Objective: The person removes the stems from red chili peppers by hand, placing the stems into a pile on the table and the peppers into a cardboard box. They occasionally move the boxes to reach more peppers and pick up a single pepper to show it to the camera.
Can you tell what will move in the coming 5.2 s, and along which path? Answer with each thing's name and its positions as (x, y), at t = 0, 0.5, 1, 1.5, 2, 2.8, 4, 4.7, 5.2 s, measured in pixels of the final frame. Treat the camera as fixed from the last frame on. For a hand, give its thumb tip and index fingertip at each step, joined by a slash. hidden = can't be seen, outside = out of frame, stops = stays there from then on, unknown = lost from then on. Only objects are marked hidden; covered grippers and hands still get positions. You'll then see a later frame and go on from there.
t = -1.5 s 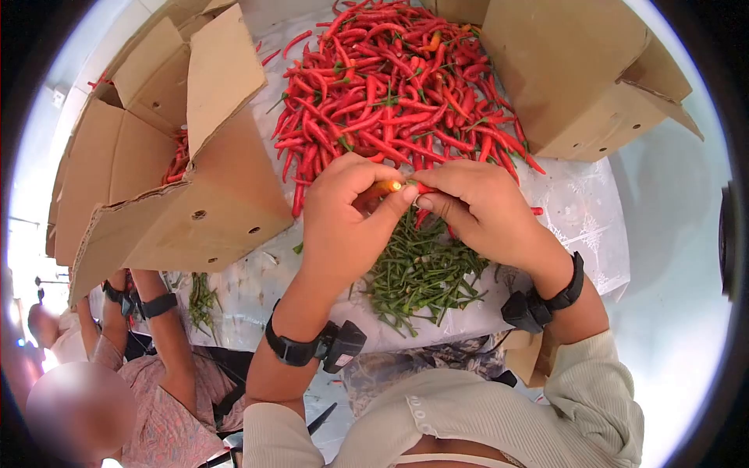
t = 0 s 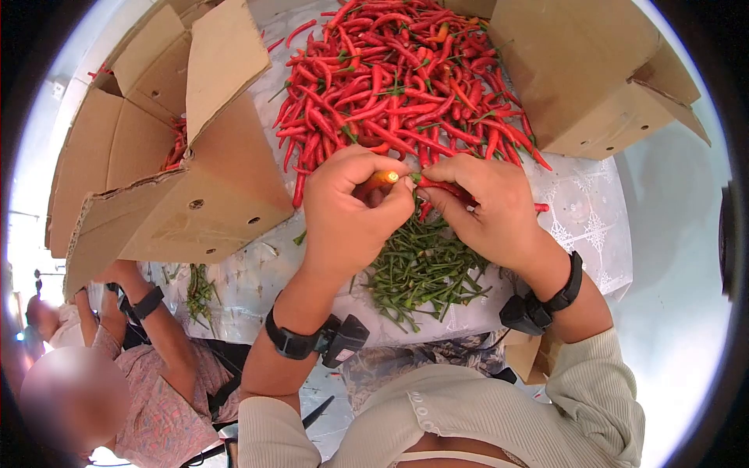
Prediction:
red chili pepper with a short stem: (435, 184) (428, 168) (424, 170) (427, 173) (424, 177) (418, 183) (429, 192) (459, 172) hidden
left hand: (403, 183)/(403, 174) (395, 179)/(391, 171) (406, 177)/(400, 169) (410, 179)/(406, 167) (402, 184)/(397, 178) (407, 176)/(397, 165) (404, 174)/(401, 167) (415, 181)/(408, 176) (407, 174)/(411, 144)
right hand: (431, 194)/(435, 178) (429, 178)/(427, 165) (427, 183)/(426, 166) (434, 183)/(434, 163) (426, 190)/(424, 172) (420, 194)/(417, 183) (429, 173)/(412, 189) (470, 152)/(448, 149) unknown

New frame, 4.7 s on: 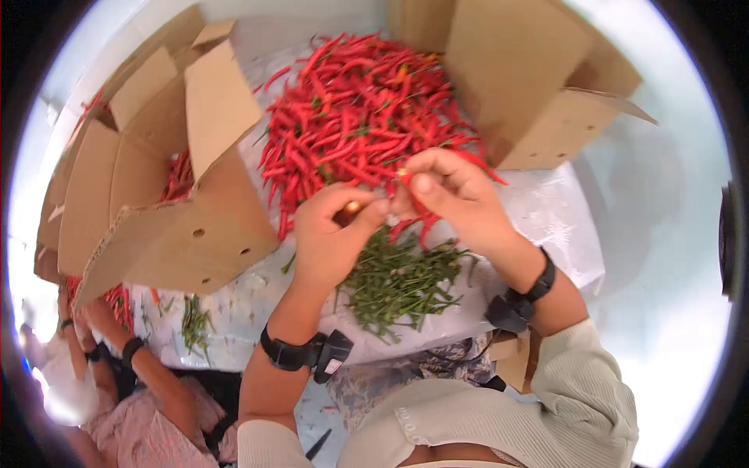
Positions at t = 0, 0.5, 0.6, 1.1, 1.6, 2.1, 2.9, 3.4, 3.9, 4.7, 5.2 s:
orange-red chili pepper: (349, 211) (348, 202) (349, 200) (342, 196) (368, 192) (395, 169) (150, 13) hidden hidden hidden hidden
red chili pepper with a short stem: (414, 194) (662, 117) (687, 89) hidden hidden hidden hidden hidden hidden hidden hidden
curved red chili pepper: (486, 222) (486, 222) (486, 222) (486, 222) (486, 222) (486, 222) (486, 222) (486, 222) (433, 212) (336, 197) (350, 191)
bunch of destemmed red chili peppers: hidden hidden hidden hidden hidden hidden hidden hidden hidden (408, 218) (424, 187)
left hand: (381, 207)/(375, 204) (374, 202)/(376, 176) (376, 202)/(373, 172) (375, 206)/(341, 153) (377, 210)/(358, 154) (372, 197)/(371, 190) (363, 189)/(357, 180) (353, 189)/(344, 179) (363, 185)/(359, 183) (314, 168)/(334, 169) (368, 183)/(375, 184)
right hand: (420, 177)/(404, 177) (690, 113)/(689, 99) unknown

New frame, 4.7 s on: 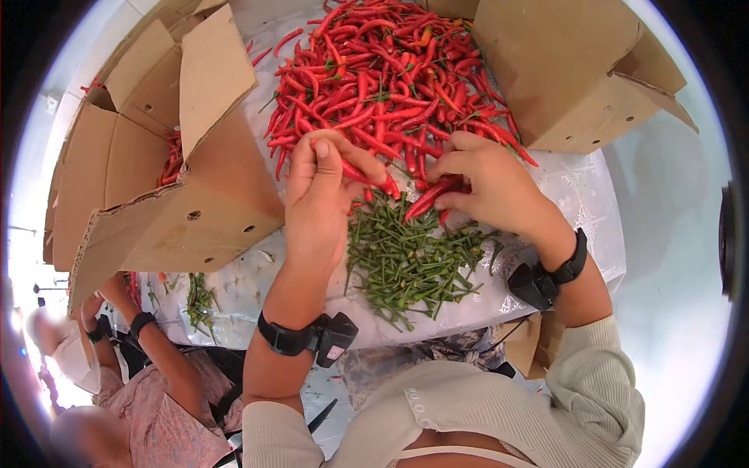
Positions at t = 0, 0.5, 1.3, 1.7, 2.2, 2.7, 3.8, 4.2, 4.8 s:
curved red chili pepper: (350, 171) (366, 163) hidden hidden hidden hidden hidden hidden hidden
bunch of destemmed red chili peppers: (431, 197) (452, 166) (414, 183) (482, 118) (503, 133) (421, 246) (424, 257) (440, 238) (417, 256)
left hand: (323, 138)/(347, 140) (387, 158)/(394, 157) (422, 189)/(422, 134) (341, 146)/(341, 102) (318, 153)/(325, 93) (394, 186)/(378, 105) (376, 230)/(364, 200) (370, 202)/(363, 192) (359, 178)/(324, 199)
right hand: (443, 200)/(438, 178) (436, 174)/(442, 153) (400, 207)/(397, 175) (459, 126)/(448, 113) (468, 125)/(466, 96) (414, 246)/(359, 187) (408, 256)/(362, 185) (414, 226)/(408, 136) (408, 257)/(370, 179)

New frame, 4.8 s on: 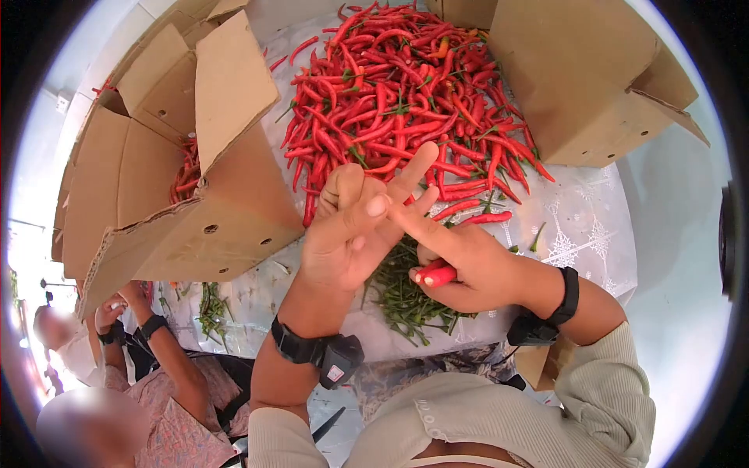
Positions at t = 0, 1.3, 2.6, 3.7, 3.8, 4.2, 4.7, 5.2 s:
bunch of destemmed red chili peppers: (437, 274) (467, 232) (512, 148) (467, 221) (468, 218) (511, 148) (461, 194) (492, 151)
red chili pepper with a green stem: hidden hidden (457, 153) (441, 218) (443, 219) hidden hidden hidden
slender red chili pepper: hidden hidden hidden hidden hidden (469, 209) (460, 201) (454, 195)
left hand: (383, 197)/(347, 217) (356, 197)/(314, 207) (397, 170)/(404, 149) (437, 215)/(426, 214) (436, 215)/(426, 216) (419, 207)/(415, 203) (411, 197)/(410, 192) (409, 201)/(404, 185)
right hand: (426, 274)/(392, 196) (443, 235)/(442, 136) (480, 145)/(479, 134) (443, 238)/(449, 216) (442, 238)/(446, 218) (480, 160)/(493, 153) (452, 212)/(455, 190) (468, 148)/(468, 144)

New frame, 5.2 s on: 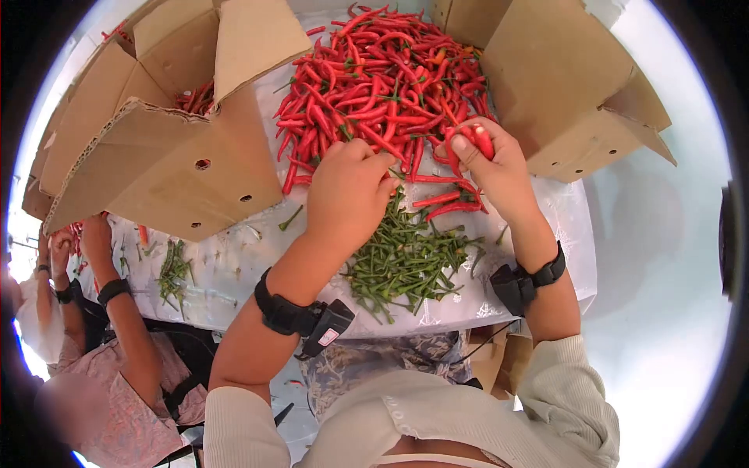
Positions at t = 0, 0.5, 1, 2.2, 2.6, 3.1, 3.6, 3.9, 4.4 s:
bunch of destemmed red chili peppers: (473, 144) (451, 159) (452, 166) (451, 194) (483, 146) (495, 145) (446, 198) (455, 188) (474, 182)
long red chili pepper: (437, 199) (437, 199) hidden (431, 205) (456, 171) (425, 156) (438, 204) (448, 198) hidden
left hand: (390, 180)/(388, 164) (398, 176)/(400, 167) (402, 168)/(395, 159) (407, 181)/(402, 172) (406, 169)/(402, 158) (402, 167)/(394, 164) (416, 196)/(410, 190) (416, 194)/(411, 192) (411, 190)/(409, 181)
right hand: (452, 138)/(451, 136) (428, 161)/(432, 150) (425, 179)/(427, 169) (448, 214)/(454, 191) (456, 153)/(450, 136) (457, 141)/(468, 127) (430, 212)/(434, 190) (431, 218)/(430, 195) (471, 196)/(480, 176)

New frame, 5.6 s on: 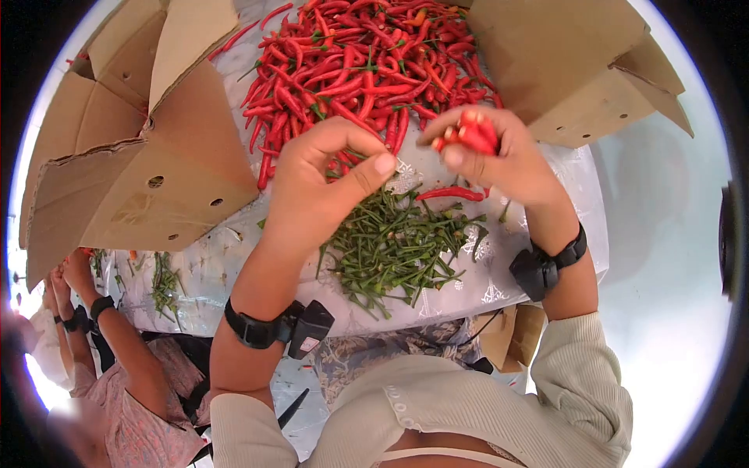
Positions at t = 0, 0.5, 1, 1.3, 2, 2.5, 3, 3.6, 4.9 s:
bunch of destemmed red chili peppers: (472, 136) (455, 167) (475, 139) (461, 135) (454, 142) (449, 156) (462, 156) (457, 139) (430, 171)
curved red chili pepper: (451, 193) (431, 184) hidden hidden hidden hidden hidden hidden hidden
red chili pepper with a green stem: hidden hidden hidden hidden (417, 140) (418, 174) (440, 180) hidden hidden
left hand: (390, 171)/(386, 161) (372, 145)/(375, 142) (332, 134)/(330, 110) (365, 147)/(384, 134) (381, 148)/(379, 123) (400, 184)/(391, 171) (404, 198)/(389, 188) (317, 110)/(295, 116) (369, 171)/(379, 168)
right hand: (434, 162)/(435, 149) (454, 195)/(455, 165) (456, 98)/(442, 102) (436, 117)/(426, 115) (415, 164)/(414, 141) (412, 202)/(423, 179) (439, 204)/(429, 180) (428, 176)/(430, 146) (429, 177)/(416, 148)

